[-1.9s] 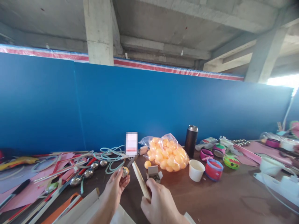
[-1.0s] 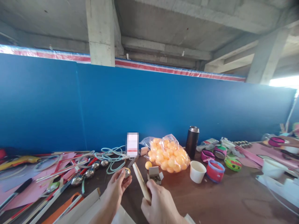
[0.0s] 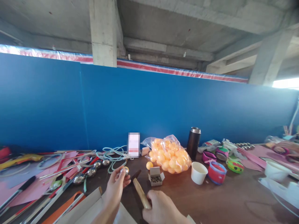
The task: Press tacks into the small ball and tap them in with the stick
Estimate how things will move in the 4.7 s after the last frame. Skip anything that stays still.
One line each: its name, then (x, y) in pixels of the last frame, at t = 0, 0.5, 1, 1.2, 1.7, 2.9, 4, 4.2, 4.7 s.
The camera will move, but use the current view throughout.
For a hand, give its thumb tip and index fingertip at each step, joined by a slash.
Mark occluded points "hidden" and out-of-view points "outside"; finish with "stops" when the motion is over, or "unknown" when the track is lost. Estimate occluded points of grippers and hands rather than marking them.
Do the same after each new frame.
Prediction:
small orange ball studded with tacks: (126, 170) (129, 172) (130, 173) (130, 173) (131, 173) (136, 175) (140, 180) stops
small wooden-handled hammer: (143, 195) (139, 209) stops
left hand: (125, 169)/(123, 167) (129, 170)/(127, 167) (131, 171)/(129, 168) (131, 171)/(129, 168) (131, 171)/(130, 169) (133, 174)/(135, 169) (140, 178)/(143, 175) stops
right hand: (151, 210)/(149, 209) (159, 174)/(158, 178) (156, 178)/(157, 179) (157, 179)/(157, 179) (156, 176)/(156, 178) (146, 179)/(146, 181) stops

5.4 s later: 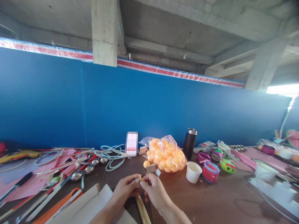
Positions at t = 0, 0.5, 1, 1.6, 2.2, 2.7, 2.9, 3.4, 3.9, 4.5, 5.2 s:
small orange ball studded with tacks: (138, 180) (139, 181) (139, 181) (126, 168) (123, 167) stops
small wooden-handled hammer: (142, 209) (142, 209) (142, 209) (136, 194) (142, 180) (138, 181) (140, 179) (139, 181) (138, 182) (138, 182) (137, 184)
left hand: (140, 179)/(143, 177) (140, 180)/(144, 177) (140, 180)/(144, 178) (125, 167)/(124, 163) (123, 166)/(122, 165) stops
right hand: (142, 181)/(143, 183) (141, 182)/(143, 182) (142, 182)/(143, 182) (141, 215)/(144, 201) (145, 192)/(145, 192) (145, 198)/(144, 193) (146, 196)/(144, 192) (146, 197)/(145, 193) (146, 197)/(145, 193) (146, 197)/(145, 194) (146, 200)/(145, 195)

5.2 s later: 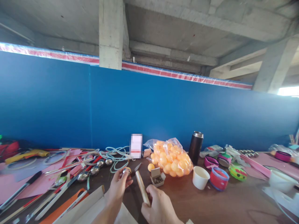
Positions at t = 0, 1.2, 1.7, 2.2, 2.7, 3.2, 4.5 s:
small orange ball studded with tacks: (128, 171) (131, 172) (133, 174) (133, 174) stops
small wooden-handled hammer: (143, 188) (139, 204) stops
left hand: (128, 169)/(127, 168) (132, 170)/(130, 168) (134, 171)/(132, 169) (134, 172)/(133, 169) (135, 172)/(134, 170) stops
right hand: (151, 205)/(150, 200) (148, 195)/(147, 194) (154, 183)/(152, 183) (153, 181)/(151, 183) (151, 182)/(150, 182) (160, 179)/(159, 181) (160, 181)/(160, 184)

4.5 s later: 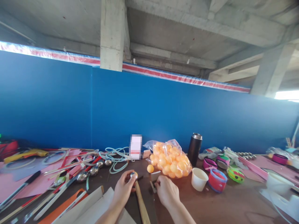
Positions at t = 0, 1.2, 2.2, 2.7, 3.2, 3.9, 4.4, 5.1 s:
small orange ball studded with tacks: (134, 176) (134, 176) (134, 176) (130, 172) (118, 167) (127, 170) (136, 175) (140, 179)
left hand: (135, 174)/(135, 172) (135, 174)/(135, 171) (135, 173)/(135, 172) (130, 170)/(130, 168) (118, 165)/(116, 164) (127, 168)/(126, 166) (134, 174)/(135, 170) (138, 177)/(141, 175)
right hand: (159, 182)/(159, 185) (156, 179)/(155, 184) (141, 200)/(137, 197) (144, 193)/(140, 193) (157, 178)/(154, 177) (146, 188)/(145, 191) (148, 188)/(146, 188) (144, 186)/(144, 186)

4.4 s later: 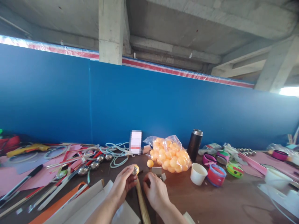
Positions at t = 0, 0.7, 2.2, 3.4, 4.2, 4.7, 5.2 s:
small orange ball studded with tacks: (135, 170) (139, 174) (142, 176) (141, 175) (144, 179) (145, 182) (145, 184)
white printed paper booklet: (188, 219) (188, 219) (188, 219) (188, 219) (188, 219) outside outside
left hand: (134, 168)/(135, 165) (137, 171)/(141, 169) (139, 174)/(143, 167) (139, 173)/(142, 168) (142, 178)/(145, 172) (144, 180)/(148, 175) (144, 183)/(148, 177)
right hand: (148, 182)/(145, 182) (144, 180)/(143, 180) (152, 172)/(149, 173) (154, 172)/(153, 174) (229, 142)/(225, 144) unknown

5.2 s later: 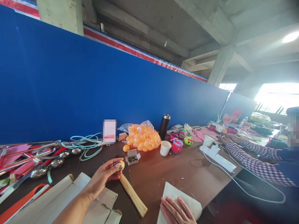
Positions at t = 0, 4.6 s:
small orange ball studded with tacks: (121, 166) (141, 212)
white printed paper booklet: (180, 203) (167, 210)
left hand: (119, 165)/(123, 159) (145, 203)/(145, 207)
right hand: (170, 219)/(161, 206) (196, 191)/(193, 188)

